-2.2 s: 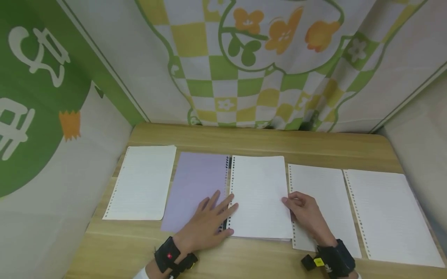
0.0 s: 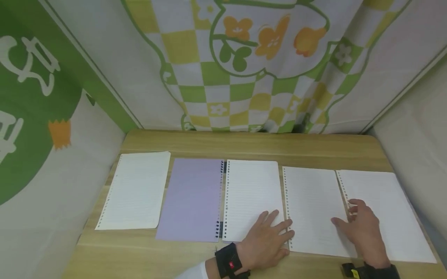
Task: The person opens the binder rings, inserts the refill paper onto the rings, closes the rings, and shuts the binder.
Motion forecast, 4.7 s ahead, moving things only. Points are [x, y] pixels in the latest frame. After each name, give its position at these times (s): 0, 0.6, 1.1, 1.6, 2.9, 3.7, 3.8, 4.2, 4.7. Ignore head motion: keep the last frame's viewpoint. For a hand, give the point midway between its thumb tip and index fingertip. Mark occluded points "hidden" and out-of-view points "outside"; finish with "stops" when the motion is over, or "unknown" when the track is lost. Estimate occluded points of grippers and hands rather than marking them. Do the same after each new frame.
white punched refill sheet: [316, 209] [316, 209] [316, 209] [317, 209] [319, 205] [266, 199] [263, 198] [259, 197] [255, 199]
left hand: [284, 239] [284, 239] [284, 239] [284, 239] [269, 197] [229, 182] [227, 181] [222, 177] [225, 176]
right hand: [333, 208] [336, 207] [336, 206] [336, 210] [331, 212] [286, 214] [283, 213] [276, 212] [274, 214]

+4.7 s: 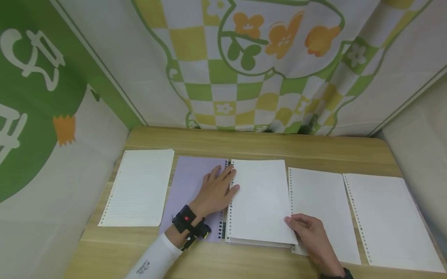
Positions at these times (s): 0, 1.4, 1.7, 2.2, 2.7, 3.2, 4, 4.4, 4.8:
left hand: [230, 176] [230, 213] [229, 225] [227, 238] [228, 241] [267, 237] [292, 256] stops
right hand: [278, 216] [276, 216] [277, 216] [276, 219] [281, 223] [325, 218] [330, 224] [339, 221] [346, 222]

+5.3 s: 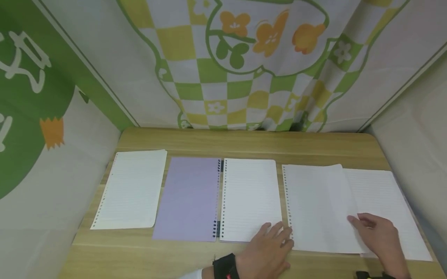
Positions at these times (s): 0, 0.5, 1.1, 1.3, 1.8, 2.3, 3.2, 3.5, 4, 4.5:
white punched refill sheet: [321, 208] [328, 200] [283, 199] [271, 199] [253, 199] [250, 198] stops
left hand: [284, 250] [280, 232] [242, 189] [233, 187] [218, 186] [220, 179] [223, 195] [221, 215] [223, 221] [225, 219]
right hand: [346, 214] [348, 207] [299, 206] [290, 206] [272, 208] [270, 207] [269, 208] [269, 208] [270, 208] [284, 206]

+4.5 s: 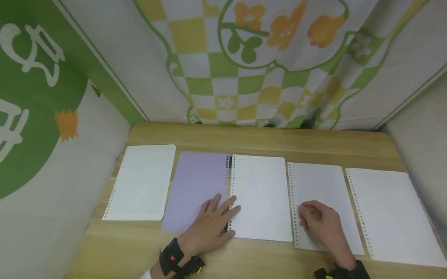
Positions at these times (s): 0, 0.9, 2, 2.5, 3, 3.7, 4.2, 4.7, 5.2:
white punched refill sheet: [323, 206] [323, 206] [335, 204] [301, 203] [271, 196] [260, 194] stops
left hand: [232, 215] [293, 243] [292, 223] [261, 191] [236, 185] [229, 176] [232, 174] [231, 193] [228, 215]
right hand: [292, 204] [335, 216] [348, 212] [315, 209] [288, 192] [277, 194] stops

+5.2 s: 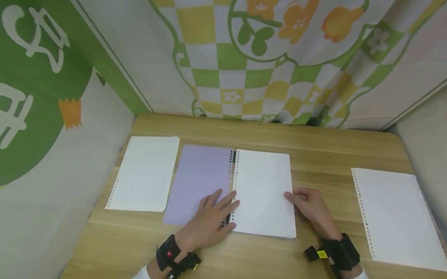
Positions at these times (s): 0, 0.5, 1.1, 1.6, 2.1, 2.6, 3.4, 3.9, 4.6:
white punched refill sheet: [399, 215] [399, 215] [399, 215] [399, 215] [398, 217] [379, 210] [342, 201] [333, 201] [337, 201]
left hand: [231, 211] [228, 227] [232, 234] [234, 231] [283, 223] [313, 228] [314, 233] [307, 233] [306, 232]
right hand: [279, 194] [280, 199] [281, 200] [291, 199] [362, 201] [345, 199] [314, 193] [330, 188] [356, 188]

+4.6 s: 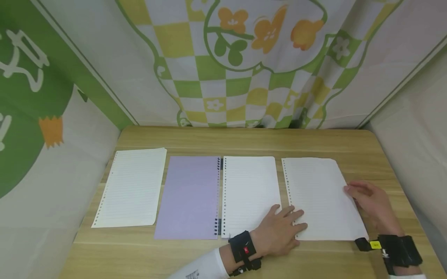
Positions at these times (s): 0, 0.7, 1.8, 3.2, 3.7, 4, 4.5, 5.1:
white punched refill sheet: [322, 198] [323, 195] [258, 195] [251, 198] stops
left hand: [295, 231] [288, 211] [223, 180] [224, 176] [224, 187] [223, 212] [222, 218] [223, 218]
right hand: [339, 184] [332, 196] [273, 195] [267, 206] [270, 214] [270, 213] [271, 212] [287, 204]

